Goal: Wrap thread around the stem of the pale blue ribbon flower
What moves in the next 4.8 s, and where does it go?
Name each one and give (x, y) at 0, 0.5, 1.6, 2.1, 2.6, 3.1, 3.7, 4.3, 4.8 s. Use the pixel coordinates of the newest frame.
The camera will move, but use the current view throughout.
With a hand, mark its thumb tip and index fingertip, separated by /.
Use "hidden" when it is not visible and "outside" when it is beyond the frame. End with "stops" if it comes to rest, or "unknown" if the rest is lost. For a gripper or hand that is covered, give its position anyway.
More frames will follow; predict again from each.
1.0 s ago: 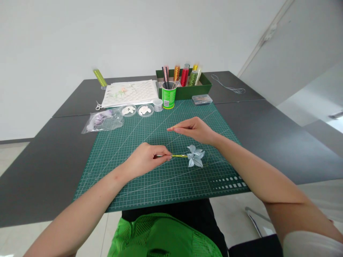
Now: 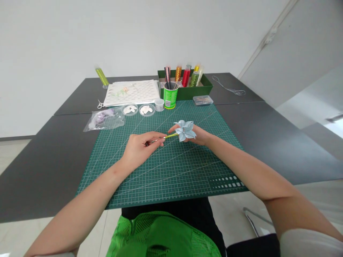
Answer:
pale blue ribbon flower with stem: (184, 131) (180, 127) (191, 140) (193, 147) (195, 150) (178, 122) (167, 112) (188, 145) (195, 153)
left hand: (163, 139)/(166, 137) (162, 138)/(164, 135) (169, 147)/(169, 147) (170, 152)/(169, 153) (170, 153)/(170, 154) (156, 134)/(158, 133) (150, 128)/(152, 127) (167, 148)/(168, 149) (170, 154)/(172, 156)

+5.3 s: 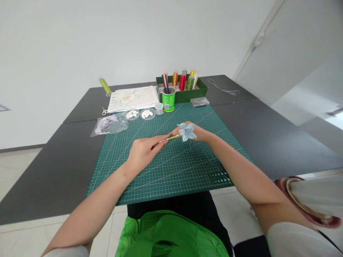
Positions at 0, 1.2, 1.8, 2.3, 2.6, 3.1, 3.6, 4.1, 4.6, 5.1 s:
pale blue ribbon flower with stem: (186, 132) (169, 115) (191, 150) (196, 150) (184, 128) (164, 112) (167, 119) (189, 147) (192, 148) (184, 130)
left hand: (166, 142)/(169, 136) (155, 131)/(157, 128) (170, 152)/(168, 153) (173, 152)/(171, 153) (163, 139)/(163, 139) (150, 128)/(151, 128) (154, 133)/(155, 135) (168, 151)/(167, 153) (168, 152)/(169, 154) (164, 140)/(167, 136)
right hand: (172, 136)/(172, 138) (166, 141)/(160, 142) (175, 133)/(168, 132) (175, 127)/(171, 127) (170, 134)/(168, 134) (168, 149)/(165, 150) (174, 144)/(170, 146) (174, 131)/(170, 131) (173, 131)/(170, 132) (172, 136)/(176, 139)

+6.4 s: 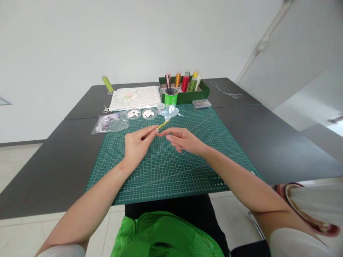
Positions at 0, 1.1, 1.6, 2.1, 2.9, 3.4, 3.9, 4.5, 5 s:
pale blue ribbon flower with stem: (170, 113) (169, 112) (169, 112) (171, 115) (195, 149) (195, 145) (172, 115) (179, 129) (190, 151)
left hand: (156, 130)/(159, 126) (156, 130)/(158, 126) (156, 131)/(159, 126) (158, 132)/(158, 131) (171, 153)/(172, 154) (171, 150)/(172, 151) (156, 132)/(158, 132) (161, 139)/(160, 140) (169, 152)/(169, 152)
right hand: (165, 136)/(160, 139) (248, 119)/(241, 114) (160, 135)/(157, 126) (171, 141)/(162, 143) (176, 132)/(176, 135) (173, 134)/(174, 136) (168, 142)/(167, 146) (172, 142)/(169, 144) (173, 137)/(172, 140)

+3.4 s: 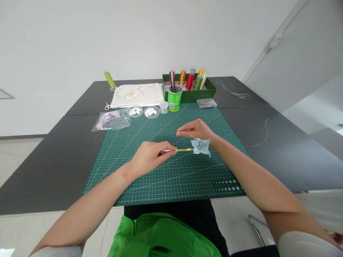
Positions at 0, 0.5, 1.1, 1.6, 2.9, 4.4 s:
pale blue ribbon flower with stem: (200, 147) (176, 114) (182, 129) (194, 153) (177, 118) (192, 132)
left hand: (174, 152)/(174, 152) (159, 132)/(160, 131) (163, 139)/(162, 140) (171, 153)/(171, 153) (161, 134)/(164, 131) (168, 143)/(170, 139)
right hand: (176, 134)/(177, 136) (171, 143)/(169, 147) (175, 144)/(172, 145) (176, 138)/(175, 140) (171, 146)/(174, 152) unknown

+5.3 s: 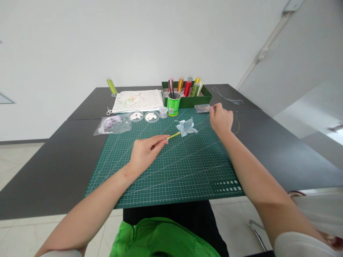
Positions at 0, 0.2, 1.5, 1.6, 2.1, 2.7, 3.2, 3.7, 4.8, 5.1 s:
pale blue ribbon flower with stem: (185, 128) (184, 126) (180, 126) (182, 131) (194, 156) (189, 133) (173, 115) (178, 126) (198, 156) (188, 132)
thin green thread: (236, 133) (233, 135) (229, 134) (229, 133) (229, 131) (228, 132) (227, 132) (228, 132) (222, 131) (221, 131)
left hand: (166, 140)/(169, 137) (165, 140)/(169, 137) (164, 140)/(165, 141) (165, 142)/(166, 143) (171, 156)/(172, 158) (167, 143)/(168, 143) (159, 133)/(161, 132) (161, 138)/(162, 138) (173, 156)/(174, 156) (166, 142)/(166, 140)
right hand: (210, 109)/(211, 109) (198, 114)/(193, 109) (175, 142)/(174, 145) (178, 141)/(176, 143) (178, 137)/(180, 141) (173, 138)/(174, 141) (170, 144)/(168, 148) (173, 147)/(172, 149) (178, 135)/(177, 137) unknown

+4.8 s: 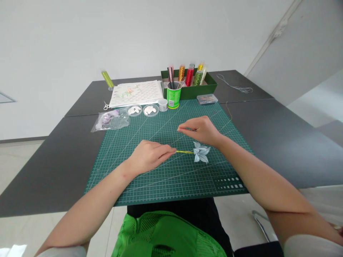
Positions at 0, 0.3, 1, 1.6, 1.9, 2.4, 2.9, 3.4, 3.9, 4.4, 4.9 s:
pale blue ribbon flower with stem: (200, 152) (189, 127) (173, 112) (196, 150) (200, 155) (178, 114) (171, 109) (185, 146) (198, 155) (198, 143) (175, 111)
thin green thread: (228, 124) (227, 124) (224, 125) (227, 121) (226, 122) (224, 123) (221, 124) stops
left hand: (173, 153)/(174, 153) (164, 138)/(165, 136) (157, 130)/(159, 129) (172, 151)/(171, 151) (174, 154)/(174, 155) (159, 132)/(161, 130) (156, 129)/(157, 129) (168, 148)/(169, 149) (173, 155)/(173, 156) (171, 148)/(171, 148) (158, 130)/(160, 130)

